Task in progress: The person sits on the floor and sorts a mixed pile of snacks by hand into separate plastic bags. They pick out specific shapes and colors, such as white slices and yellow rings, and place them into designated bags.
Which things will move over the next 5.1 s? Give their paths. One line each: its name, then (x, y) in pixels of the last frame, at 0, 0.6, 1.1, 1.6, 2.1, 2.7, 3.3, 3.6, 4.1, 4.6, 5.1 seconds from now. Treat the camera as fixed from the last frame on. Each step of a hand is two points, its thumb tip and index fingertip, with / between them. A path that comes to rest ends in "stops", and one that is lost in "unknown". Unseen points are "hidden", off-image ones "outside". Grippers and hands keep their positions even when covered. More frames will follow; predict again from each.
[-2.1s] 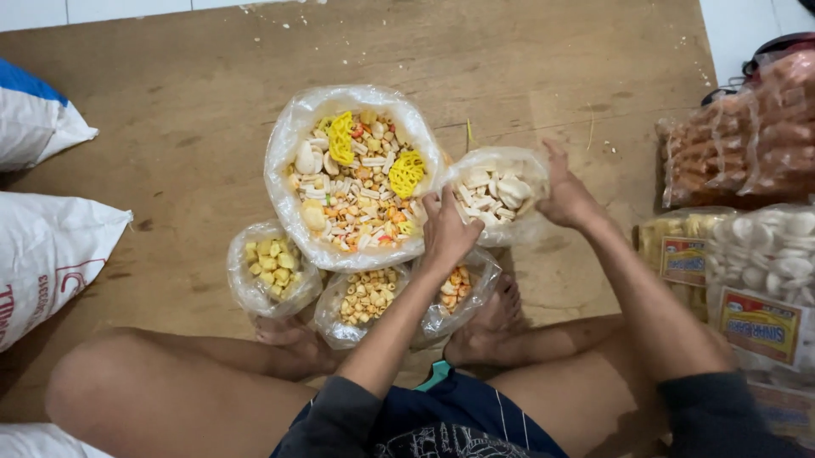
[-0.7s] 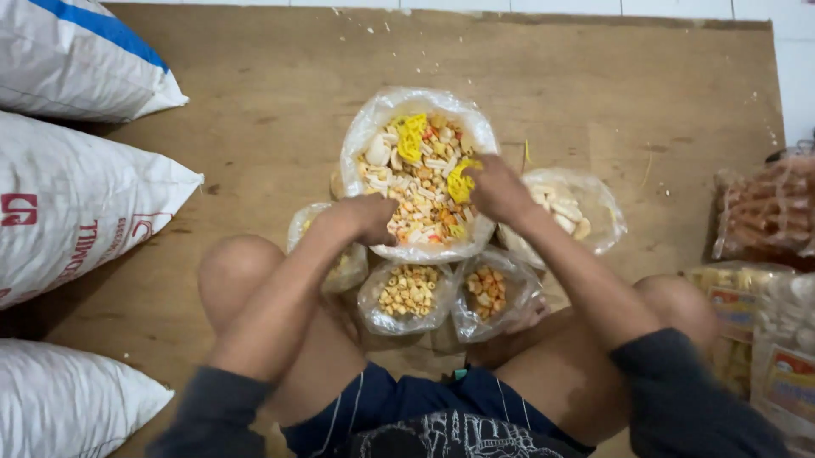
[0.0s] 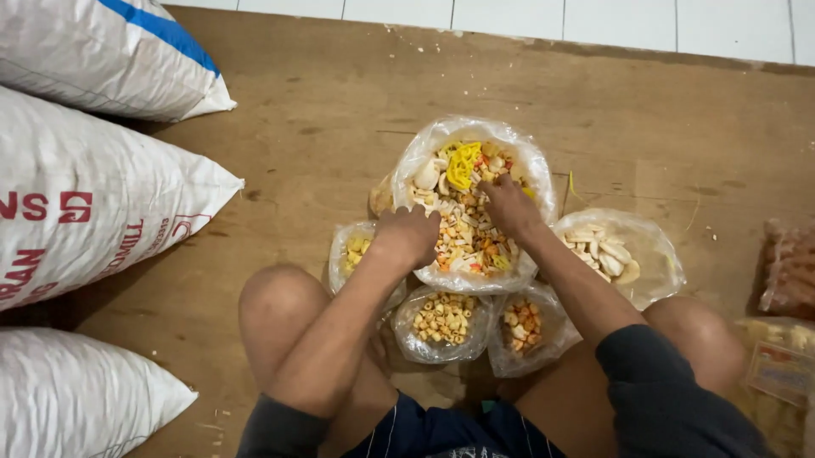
white oblong snack slice: hidden hidden hidden hidden hidden hidden (473, 237) (546, 237) hidden hidden hidden
left hand: (431, 256)/(429, 223) (450, 265)/(451, 232) (533, 232)/(525, 227) (534, 236)/(542, 219) (459, 270)/(462, 250) (433, 280)/(433, 251) (464, 253)/(457, 239) (506, 252)/(495, 239) (443, 221)/(444, 211) (419, 231)/(422, 233) (423, 226)/(427, 228)
right hand: (487, 206)/(479, 189) (492, 193)/(494, 179) (538, 225)/(535, 213) (619, 252)/(623, 228) (517, 248)/(510, 223) (460, 265)/(446, 257) (481, 233)/(473, 231) (554, 230)/(550, 235) (597, 258)/(598, 244) (575, 272)/(570, 255) (570, 277)/(567, 258)

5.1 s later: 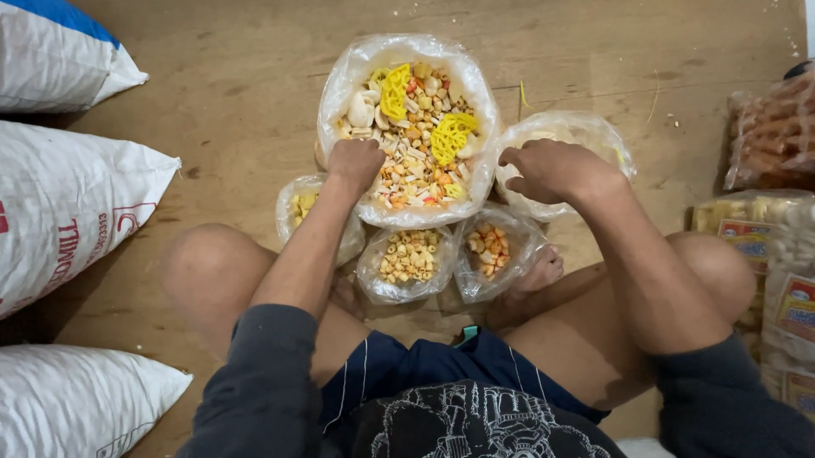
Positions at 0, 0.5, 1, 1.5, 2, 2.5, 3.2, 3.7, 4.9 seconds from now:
round cream chip: hidden hidden (446, 155) (426, 173) (400, 280) stops
round pale yellow chip: hidden hidden hidden (442, 192) (418, 270) stops
left hand: (364, 165)/(370, 168) (391, 169)/(390, 163) (438, 173)/(432, 160) (414, 192)/(407, 179) (377, 253)/(383, 222) (359, 185)/(365, 177) (370, 173)/(371, 156) (372, 176)/(372, 161) (371, 168)/(376, 177)
right hand: (509, 185)/(506, 167) (498, 178)/(493, 161) (457, 172)/(452, 153) (451, 188)/(442, 171) (442, 242)/(429, 229) (437, 196)/(426, 185) (425, 201)/(403, 158) (425, 182)/(417, 171) (419, 180)/(414, 168)

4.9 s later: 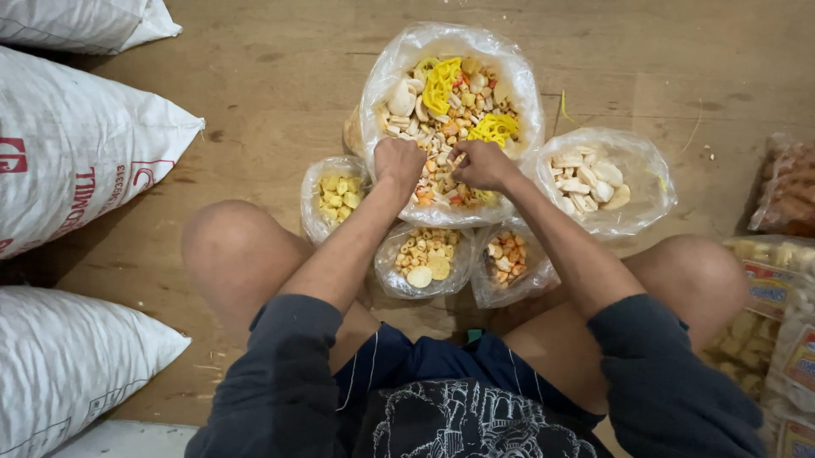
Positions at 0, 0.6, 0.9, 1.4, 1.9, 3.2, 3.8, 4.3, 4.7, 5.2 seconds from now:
round pale yellow chip: hidden hidden hidden hidden (450, 240) (435, 260) stops
left hand: (404, 158)/(406, 167) (403, 156)/(405, 164) (405, 157)/(407, 165) (451, 180)/(444, 186) (415, 192)/(410, 187) (390, 195)/(393, 190) (423, 181)/(428, 182) (399, 134)/(404, 140) (407, 154)/(411, 157) (486, 182)/(485, 179)
right hand: (454, 179)/(450, 165) (464, 208)/(455, 193) (454, 254)/(440, 237) (466, 199)/(463, 173) (458, 241)/(453, 232) (481, 177)/(481, 178) (506, 238)/(512, 229) (515, 236)/(518, 222) (511, 233)/(509, 215) (502, 201)/(503, 179)

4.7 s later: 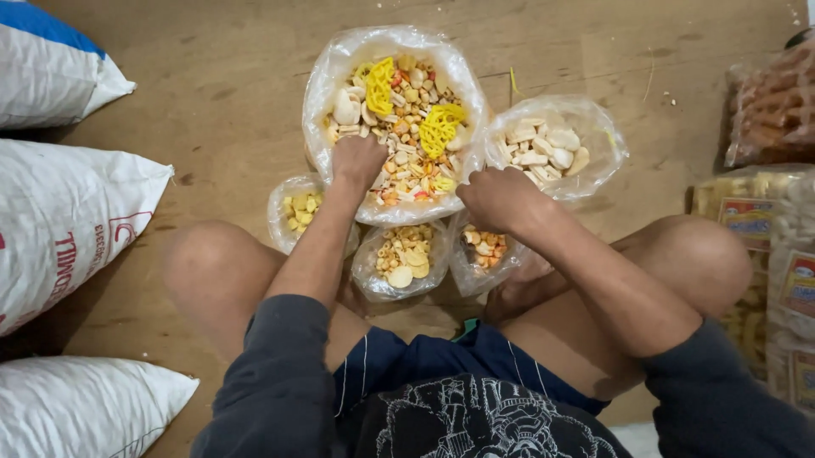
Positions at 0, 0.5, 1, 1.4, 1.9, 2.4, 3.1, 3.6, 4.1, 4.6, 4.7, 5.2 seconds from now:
left hand: (367, 161)/(372, 163) (435, 173)/(434, 170) (390, 167)/(390, 165) (387, 169)/(386, 166) (405, 171)/(394, 159) (447, 173)/(444, 163) (427, 173)/(418, 176) (423, 170)/(420, 179) (452, 201)/(448, 196) (363, 217)/(358, 201) (347, 212)/(343, 197) (337, 180)/(337, 172)
right hand: (476, 218)/(472, 200) (458, 188)/(455, 166) (494, 238)/(485, 217) (475, 223)/(473, 202) (475, 205)/(472, 185) (455, 180)/(456, 165) (490, 209)/(487, 189) (492, 204)/(491, 188) (459, 207)/(464, 200) (471, 234)/(476, 222) (451, 199)/(449, 189) (410, 156)/(400, 141)

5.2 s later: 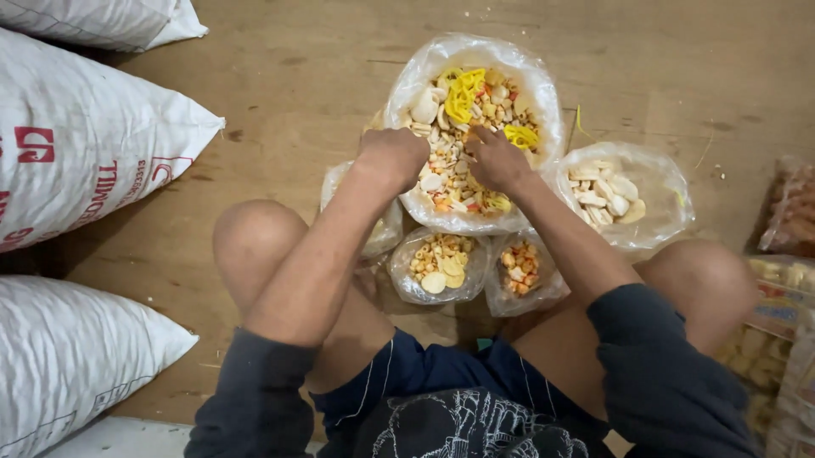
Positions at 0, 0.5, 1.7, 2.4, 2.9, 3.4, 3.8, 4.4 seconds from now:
left hand: (406, 173)/(407, 165) (413, 169)/(418, 162) (423, 160)/(425, 162) (497, 206)/(505, 199) (426, 148)/(426, 144) (426, 164)/(423, 168) (507, 191)/(494, 192) (532, 194)/(532, 189)
right hand: (474, 166)/(468, 149) (485, 173)/(480, 167) (542, 263)/(530, 245) (531, 230)/(524, 207) (586, 225)/(586, 215) (558, 230)/(554, 204) (549, 208)/(541, 174) (555, 200)/(554, 187)

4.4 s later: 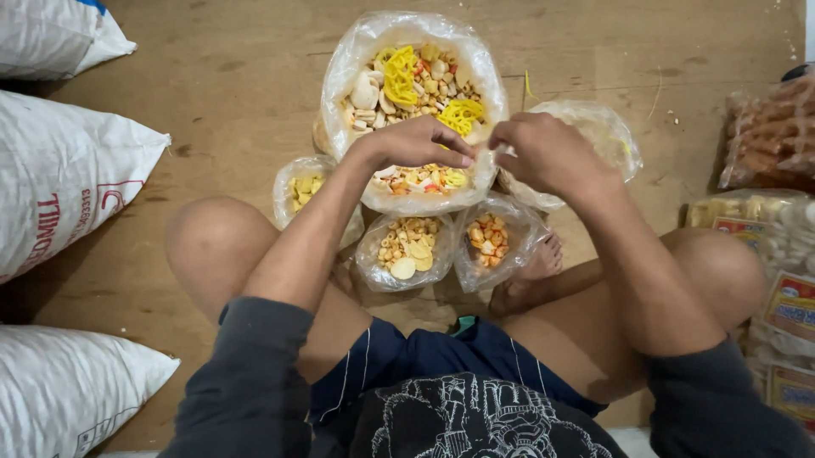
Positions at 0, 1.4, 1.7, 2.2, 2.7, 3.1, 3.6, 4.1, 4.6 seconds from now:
small pale yellow chip: hidden hidden hidden (435, 216) (417, 263) (410, 255) stops
left hand: (474, 163)/(477, 159) (444, 181)/(437, 180) (451, 183)/(449, 178) (431, 223)/(431, 210) (400, 266)/(403, 248) (381, 210)/(390, 191) (395, 192)/(396, 172) (386, 188)/(384, 172) (381, 187)/(382, 173)
right hand: (498, 166)/(497, 153) (515, 188)/(510, 166) (484, 177)/(473, 150) (434, 228)/(439, 213) (412, 271)/(418, 262) (435, 259)/(426, 249) (437, 166)/(431, 163) (457, 163)/(457, 159) (457, 159)/(448, 159)

